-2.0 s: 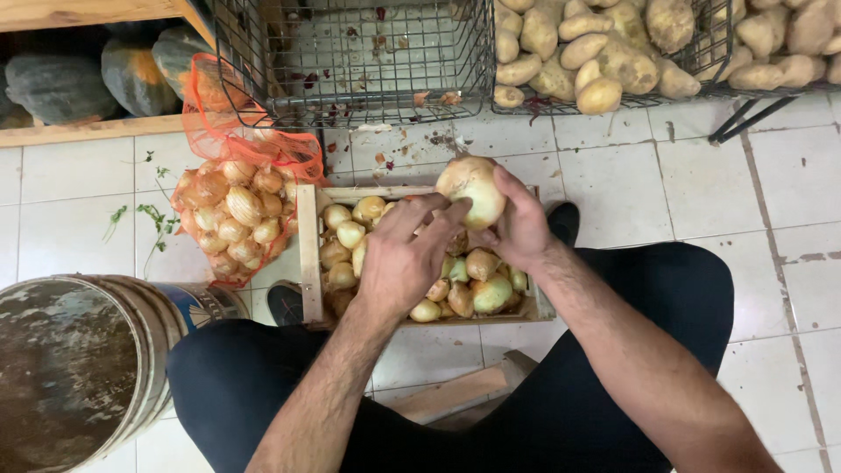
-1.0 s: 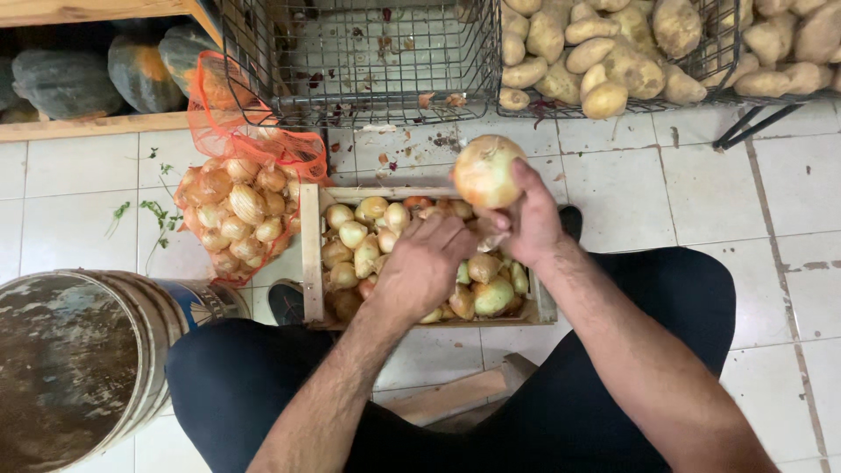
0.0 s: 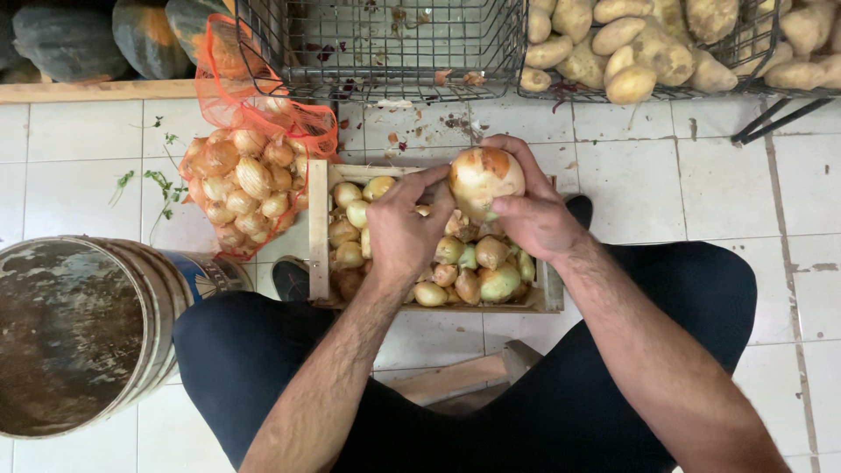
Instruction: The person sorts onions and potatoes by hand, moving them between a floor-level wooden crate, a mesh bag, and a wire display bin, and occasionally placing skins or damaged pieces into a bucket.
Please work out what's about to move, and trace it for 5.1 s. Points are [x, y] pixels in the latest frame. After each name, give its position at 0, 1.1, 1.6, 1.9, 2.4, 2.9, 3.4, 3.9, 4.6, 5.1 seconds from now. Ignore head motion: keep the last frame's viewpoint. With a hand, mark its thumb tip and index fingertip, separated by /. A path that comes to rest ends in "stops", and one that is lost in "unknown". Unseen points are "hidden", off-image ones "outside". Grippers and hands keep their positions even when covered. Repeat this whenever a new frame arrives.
large yellow onion: [486, 181] [506, 171] [494, 184] [492, 181] [518, 168] [504, 195] [503, 198] [507, 195] [525, 189] [515, 187]
left hand: [447, 188]/[452, 173] [464, 185]/[451, 156] [463, 190]/[457, 177] [450, 181]/[450, 179] [431, 171]/[428, 150] [475, 196]/[476, 181] [476, 196]/[476, 182] [468, 199]/[489, 186] [483, 203]/[472, 173] [451, 184]/[455, 179]
right hand: [498, 209]/[487, 142] [528, 185]/[508, 128] [504, 203]/[491, 142] [506, 199]/[493, 140] [554, 183]/[516, 118] [513, 205]/[489, 157] [509, 214]/[486, 161] [521, 195]/[491, 154] [562, 158]/[511, 150] [550, 153]/[498, 146]

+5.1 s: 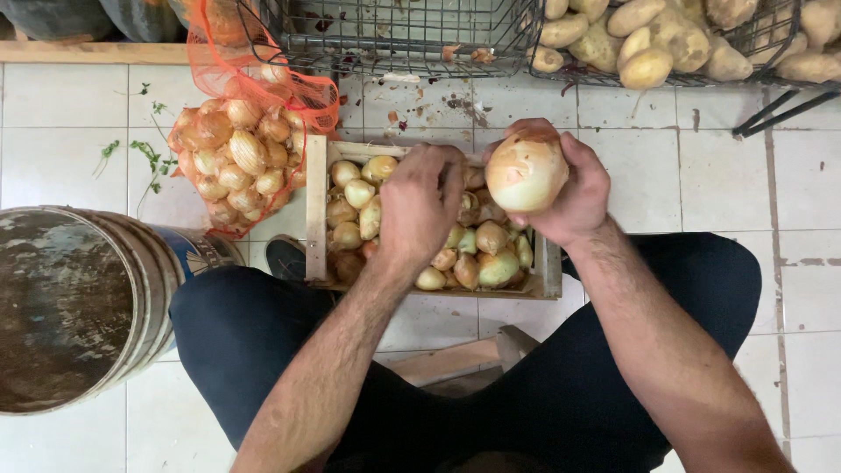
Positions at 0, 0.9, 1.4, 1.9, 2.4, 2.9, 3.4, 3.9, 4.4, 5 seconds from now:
large yellow onion: [527, 171] [520, 159] [504, 182] [507, 175] [496, 182] [528, 173] [497, 167] [504, 172] [499, 183] [501, 178]
left hand: [459, 166]/[464, 161] [445, 153]/[445, 151] [493, 190]/[490, 156] [493, 186]/[484, 161] [443, 147]/[443, 147] [444, 151]/[449, 136] [501, 193]/[470, 136] [473, 168]/[469, 142] [479, 198]/[475, 160] [465, 173]/[472, 155]
right hand: [567, 136]/[511, 127] [548, 151]/[529, 111] [496, 202]/[495, 142] [496, 198]/[498, 138] [499, 203]/[491, 142] [542, 195]/[534, 131] [489, 209]/[506, 125] [516, 193]/[503, 126] [501, 197]/[491, 139] [510, 190]/[500, 131]

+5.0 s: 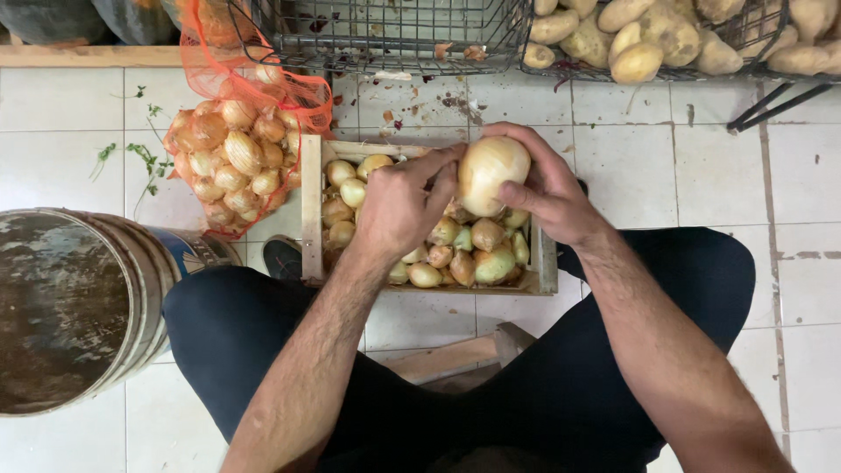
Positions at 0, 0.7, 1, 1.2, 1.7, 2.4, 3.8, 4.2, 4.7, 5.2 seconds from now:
large yellow onion: [493, 173] [520, 163] [510, 161] [502, 168] [493, 173] [495, 180] [455, 70] [466, 75] [468, 78] [474, 99]
left hand: [457, 169]/[464, 151] [408, 152]/[405, 155] [463, 164]/[465, 131] [485, 187]/[475, 151] [470, 166]/[470, 153] [468, 169]/[468, 162] [482, 109]/[427, 40] [485, 109]/[429, 49] [473, 100]/[433, 88] [409, 80]/[424, 90]
right hand: [502, 186]/[491, 127] [550, 173]/[519, 108] [498, 200]/[514, 121] [480, 204]/[500, 129] [472, 208]/[488, 133] [477, 208]/[485, 138] [474, 90]/[477, 19] [485, 73]/[474, 23] [491, 72]/[471, 29] [472, 123]/[465, 48]

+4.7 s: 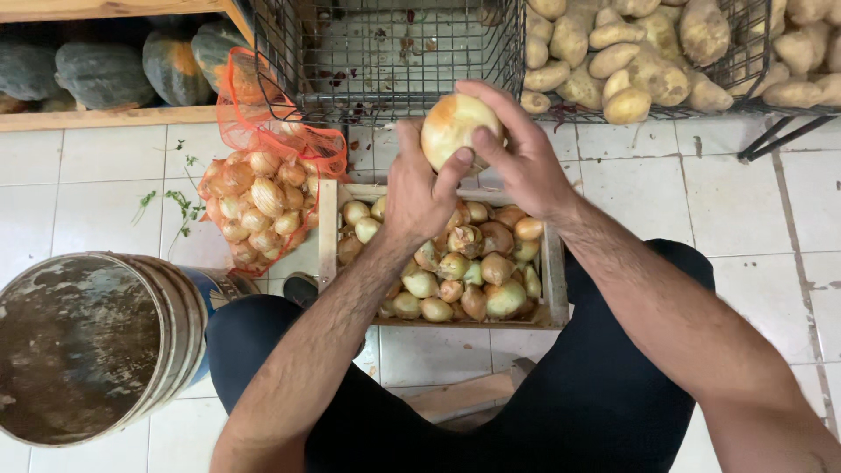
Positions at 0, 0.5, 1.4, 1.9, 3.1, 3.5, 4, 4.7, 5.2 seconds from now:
large yellow onion: [461, 131] [466, 150] [465, 147] [470, 149] [463, 161] [473, 161] [484, 166] [497, 177] [508, 183]
left hand: [466, 150]/[432, 140] [410, 134]/[425, 141] [447, 151]/[445, 153] [437, 153]/[437, 147] [414, 144]/[415, 145] [377, 141]/[372, 137] [458, 168]/[449, 147] [482, 214]/[472, 169] [482, 205]/[472, 163]
right hand: [478, 127]/[461, 90] [465, 171]/[456, 107] [453, 176]/[463, 102] [456, 180]/[467, 104] [454, 191]/[465, 120] [472, 197]/[482, 127] [486, 201]/[486, 140] [534, 199]/[509, 128] [551, 168]/[479, 139]

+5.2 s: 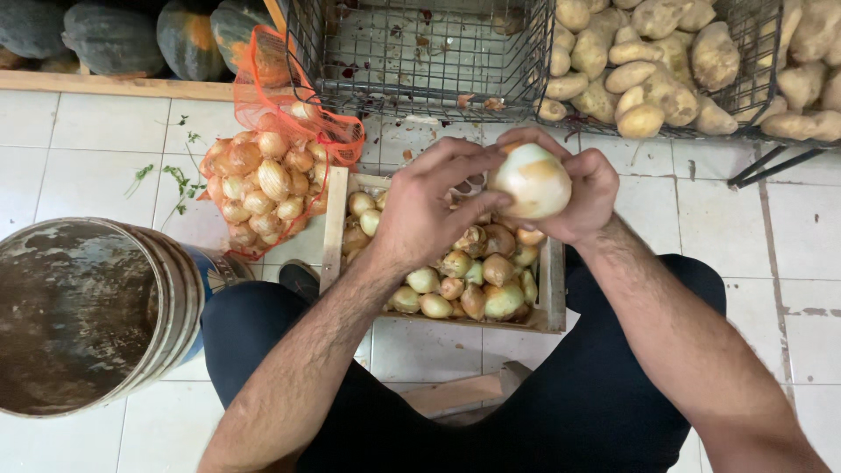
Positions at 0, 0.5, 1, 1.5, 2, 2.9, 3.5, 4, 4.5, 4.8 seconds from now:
large yellow onion: [530, 181] [526, 181] [511, 180] [509, 193] [503, 194] [501, 186] [537, 153] [513, 163] [509, 177] [520, 160]
left hand: [510, 198]/[504, 155] [430, 156]/[430, 148] [497, 187]/[492, 159] [494, 191]/[485, 180] [487, 188]/[485, 174] [438, 144]/[439, 147] [415, 194]/[420, 202] [483, 173]/[501, 140] [490, 186]/[481, 187] [484, 195]/[481, 196]
right hand: [574, 170]/[505, 135] [576, 190]/[514, 133] [512, 201]/[508, 136] [507, 209]/[495, 154] [500, 212]/[491, 156] [508, 216]/[510, 153] [568, 175]/[573, 108] [532, 179]/[529, 119] [519, 183]/[511, 134] [544, 157]/[528, 119]

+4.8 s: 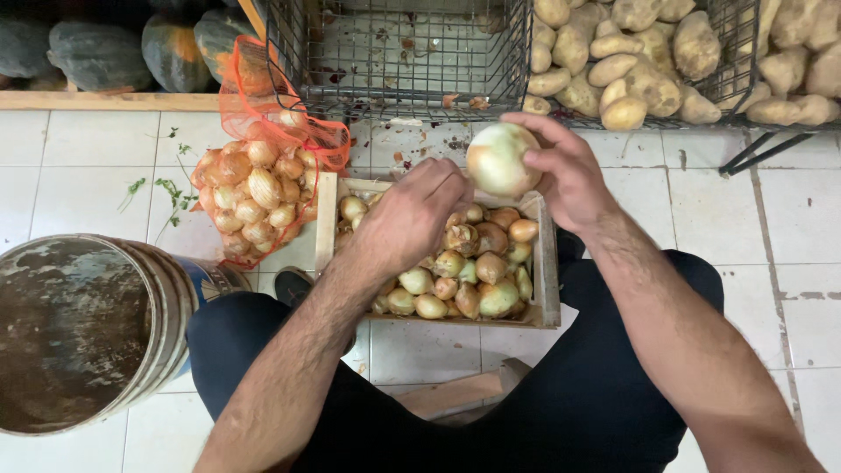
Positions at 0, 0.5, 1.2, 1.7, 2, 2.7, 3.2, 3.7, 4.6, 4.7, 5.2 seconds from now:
large yellow onion: [503, 159] [489, 165] [495, 162] [544, 128] [504, 152] [498, 142] [494, 143] [491, 155] [487, 150] [478, 151] [477, 159]
left hand: [467, 196]/[465, 197] [482, 194]/[483, 154] [488, 197]/[482, 173] [457, 224]/[460, 211] [500, 196]/[476, 131] [473, 197]/[468, 179] [442, 155]/[442, 160] [480, 172]/[466, 142] [488, 186]/[461, 130] [487, 194]/[460, 117] [489, 189]/[450, 120]
right hand: [527, 155]/[509, 118] [527, 168]/[497, 119] [522, 160]/[496, 116] [593, 101]/[527, 100] [551, 112]/[494, 123] [534, 121]/[496, 112] [526, 129]/[499, 100] [528, 122]/[472, 133] [529, 127]/[469, 129] [526, 122]/[459, 136] [522, 125]/[457, 150]

